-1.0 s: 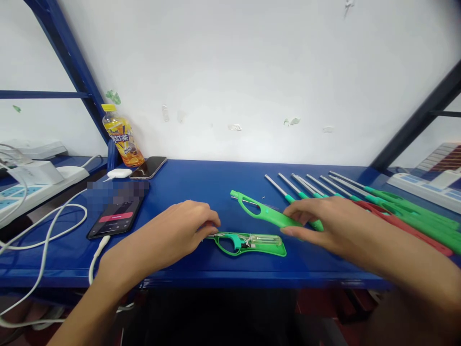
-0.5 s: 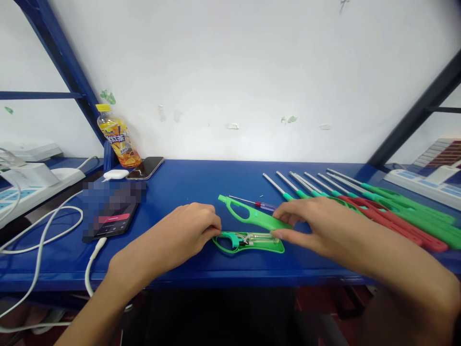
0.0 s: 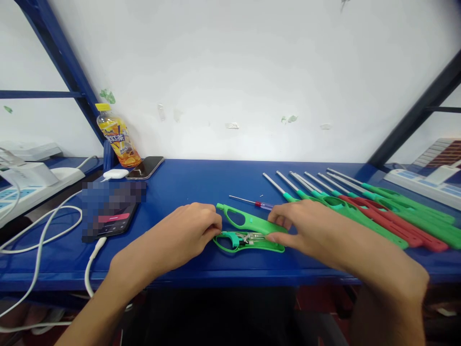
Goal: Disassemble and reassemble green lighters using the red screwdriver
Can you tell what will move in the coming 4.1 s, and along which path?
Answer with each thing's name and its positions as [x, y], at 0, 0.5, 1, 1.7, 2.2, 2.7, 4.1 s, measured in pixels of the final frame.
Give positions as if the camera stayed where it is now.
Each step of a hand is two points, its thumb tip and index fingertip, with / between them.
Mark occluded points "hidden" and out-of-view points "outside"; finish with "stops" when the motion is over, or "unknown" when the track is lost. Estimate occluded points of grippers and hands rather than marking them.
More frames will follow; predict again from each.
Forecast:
green lighter casing half: [252, 222] [250, 220] [250, 221] [250, 221] [250, 222] [250, 222] [251, 238]
left hand: [217, 228]/[220, 240] [217, 228]/[218, 240] [215, 227]/[219, 239] [212, 233]/[222, 244] [208, 232]/[217, 245] [208, 235]/[218, 243] [209, 237]/[217, 234]
right hand: [269, 237]/[271, 230] [265, 235]/[271, 232] [261, 234]/[269, 233] [261, 233]/[268, 232] [259, 233]/[267, 231] [260, 234]/[267, 233] [273, 246]/[268, 234]

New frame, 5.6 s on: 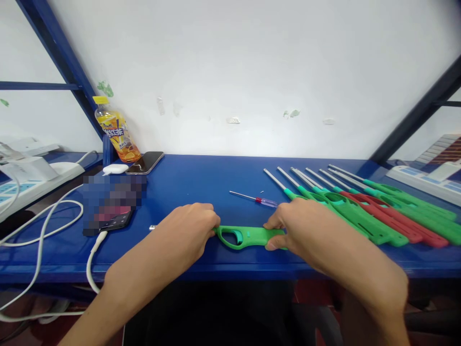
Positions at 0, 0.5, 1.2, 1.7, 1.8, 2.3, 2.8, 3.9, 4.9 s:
green long-neck lighter: [243, 237] [243, 235] [263, 203] [268, 202] [265, 202] [259, 198] [256, 204] [241, 219] [236, 208]
green lighter casing half: [252, 235] [251, 232] [275, 203] [279, 201] [277, 200] [270, 198] [266, 207] hidden hidden
left hand: [207, 228]/[211, 240] [208, 228]/[213, 234] [216, 194]/[223, 188] [216, 191]/[233, 186] [214, 191]/[232, 184] [219, 198]/[244, 181] [228, 209]/[234, 211] [238, 225]/[240, 212] [231, 213]/[233, 202]
right hand: [271, 241]/[268, 232] [274, 241]/[270, 234] [289, 213]/[281, 209] [277, 205]/[273, 210] [273, 205]/[273, 214] [266, 201]/[261, 194] [265, 219]/[257, 200] [267, 193]/[266, 196] [270, 186]/[267, 193]

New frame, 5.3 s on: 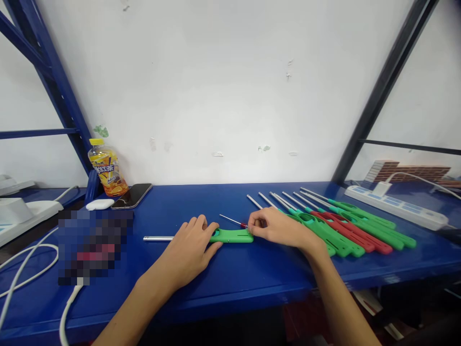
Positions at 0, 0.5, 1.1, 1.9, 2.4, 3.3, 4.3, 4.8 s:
small red screwdriver: [243, 225] [243, 224] [243, 224] [247, 227] [248, 225] [260, 204] [255, 208] [254, 208]
right hand: [251, 230]/[253, 237] [250, 231]/[255, 237] [249, 229]/[256, 237] [251, 214]/[255, 223] [251, 228]/[247, 227] [259, 189]/[253, 189] [258, 192]/[246, 190] [253, 195]/[243, 188]

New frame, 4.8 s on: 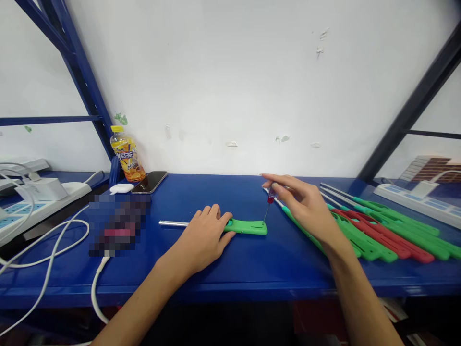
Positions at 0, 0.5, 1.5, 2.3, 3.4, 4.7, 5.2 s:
right hand: [271, 186]/[260, 178] [267, 190]/[262, 184] [279, 181]/[269, 198] [272, 188]/[276, 195] [273, 185]/[269, 189] [276, 183]/[264, 184] [268, 189]/[290, 195]

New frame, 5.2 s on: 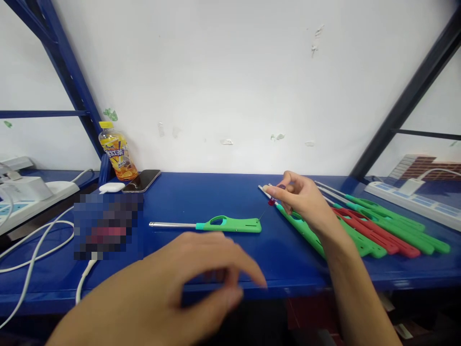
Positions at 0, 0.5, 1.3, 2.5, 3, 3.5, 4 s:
green long-neck lighter: [230, 225] [232, 226] [262, 240] [271, 215] stops
small red screwdriver: [272, 202] [263, 193] [265, 205] hidden [221, 207] [218, 207] [214, 211]
left hand: [207, 286]/[223, 272] [214, 229]/[228, 220] [233, 245]/[261, 230] [240, 236]/[228, 199] [225, 233]/[222, 213] [219, 233]/[222, 214] [200, 226]/[218, 217]
right hand: [262, 188]/[284, 193] [267, 184]/[273, 189] [272, 207]/[269, 204] [265, 186]/[266, 173] [234, 250]/[234, 248] [227, 240]/[231, 246] [229, 231]/[230, 235]

